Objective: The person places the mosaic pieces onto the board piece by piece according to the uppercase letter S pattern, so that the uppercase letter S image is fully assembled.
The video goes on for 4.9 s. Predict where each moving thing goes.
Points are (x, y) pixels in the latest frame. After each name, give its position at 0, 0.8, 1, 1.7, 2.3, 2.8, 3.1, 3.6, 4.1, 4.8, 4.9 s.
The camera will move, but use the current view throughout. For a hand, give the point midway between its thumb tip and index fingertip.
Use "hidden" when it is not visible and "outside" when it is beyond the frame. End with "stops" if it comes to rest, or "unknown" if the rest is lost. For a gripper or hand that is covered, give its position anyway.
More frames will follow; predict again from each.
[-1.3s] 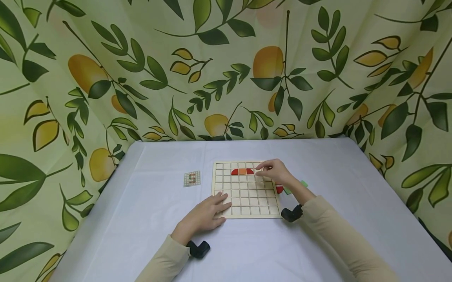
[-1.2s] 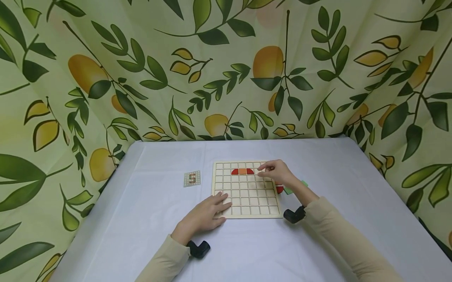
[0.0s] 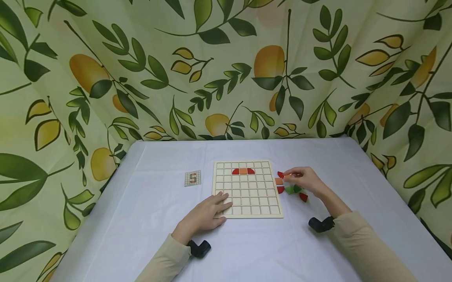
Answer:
light green square tile: (304, 184) (304, 184) (304, 184) (304, 184) (304, 184) (304, 183) (303, 183) (300, 181) (297, 180) (289, 178) (288, 177)
right hand: (287, 178) (300, 183) (302, 184) (308, 184) (309, 186) (309, 186) (308, 185) (306, 183) (303, 181) (294, 179) (293, 179)

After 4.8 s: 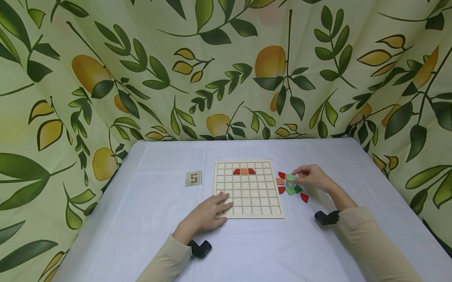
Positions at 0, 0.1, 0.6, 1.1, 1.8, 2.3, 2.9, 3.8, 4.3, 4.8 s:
light green square tile: (290, 178) (289, 177) (283, 177) (279, 176) (271, 174) (263, 175) (256, 175) (244, 175) (239, 176) (236, 178)
right hand: (295, 180) (294, 179) (289, 179) (284, 178) (276, 177) (268, 177) (260, 177) (247, 178) (242, 178) (240, 179)

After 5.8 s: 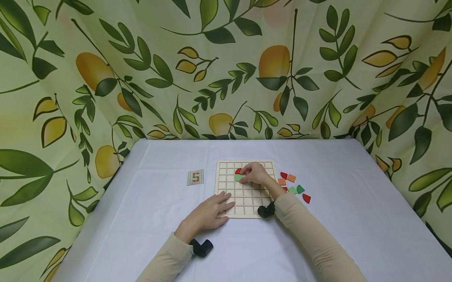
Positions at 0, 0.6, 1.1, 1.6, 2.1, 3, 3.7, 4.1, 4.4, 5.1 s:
right hand: (242, 179) (244, 178) (248, 180) (254, 181) (264, 181) (281, 181) (292, 185) (297, 187) (301, 189) (304, 192)

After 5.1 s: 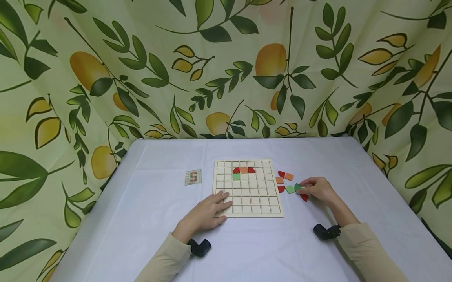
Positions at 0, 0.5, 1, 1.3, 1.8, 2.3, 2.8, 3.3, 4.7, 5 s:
dark green quarter-circle tile: (297, 187) (297, 187) (296, 187) (296, 186) (294, 183) (287, 183) (281, 183) (276, 181) (255, 183) (251, 183)
right hand: (302, 190) (301, 190) (303, 190) (303, 189) (300, 186) (293, 186) (287, 185) (281, 183) (260, 185) (256, 186)

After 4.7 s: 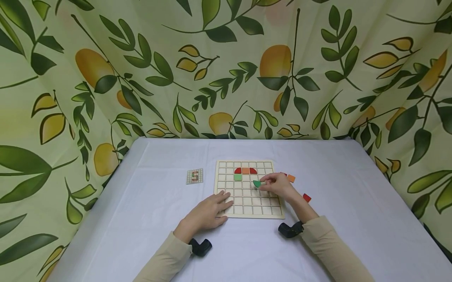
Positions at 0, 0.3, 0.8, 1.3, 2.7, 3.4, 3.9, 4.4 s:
dark green quarter-circle tile: (257, 184) (253, 184) (248, 184) (244, 184) (239, 184) stops
right hand: (262, 186) (258, 187) (251, 187) (247, 187) (242, 187) (243, 186) (243, 186) (247, 186)

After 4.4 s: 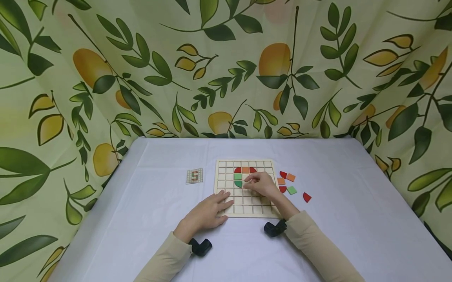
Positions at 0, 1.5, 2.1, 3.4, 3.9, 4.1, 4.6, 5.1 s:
right hand: (246, 186) (271, 186) (285, 181) (295, 178) stops

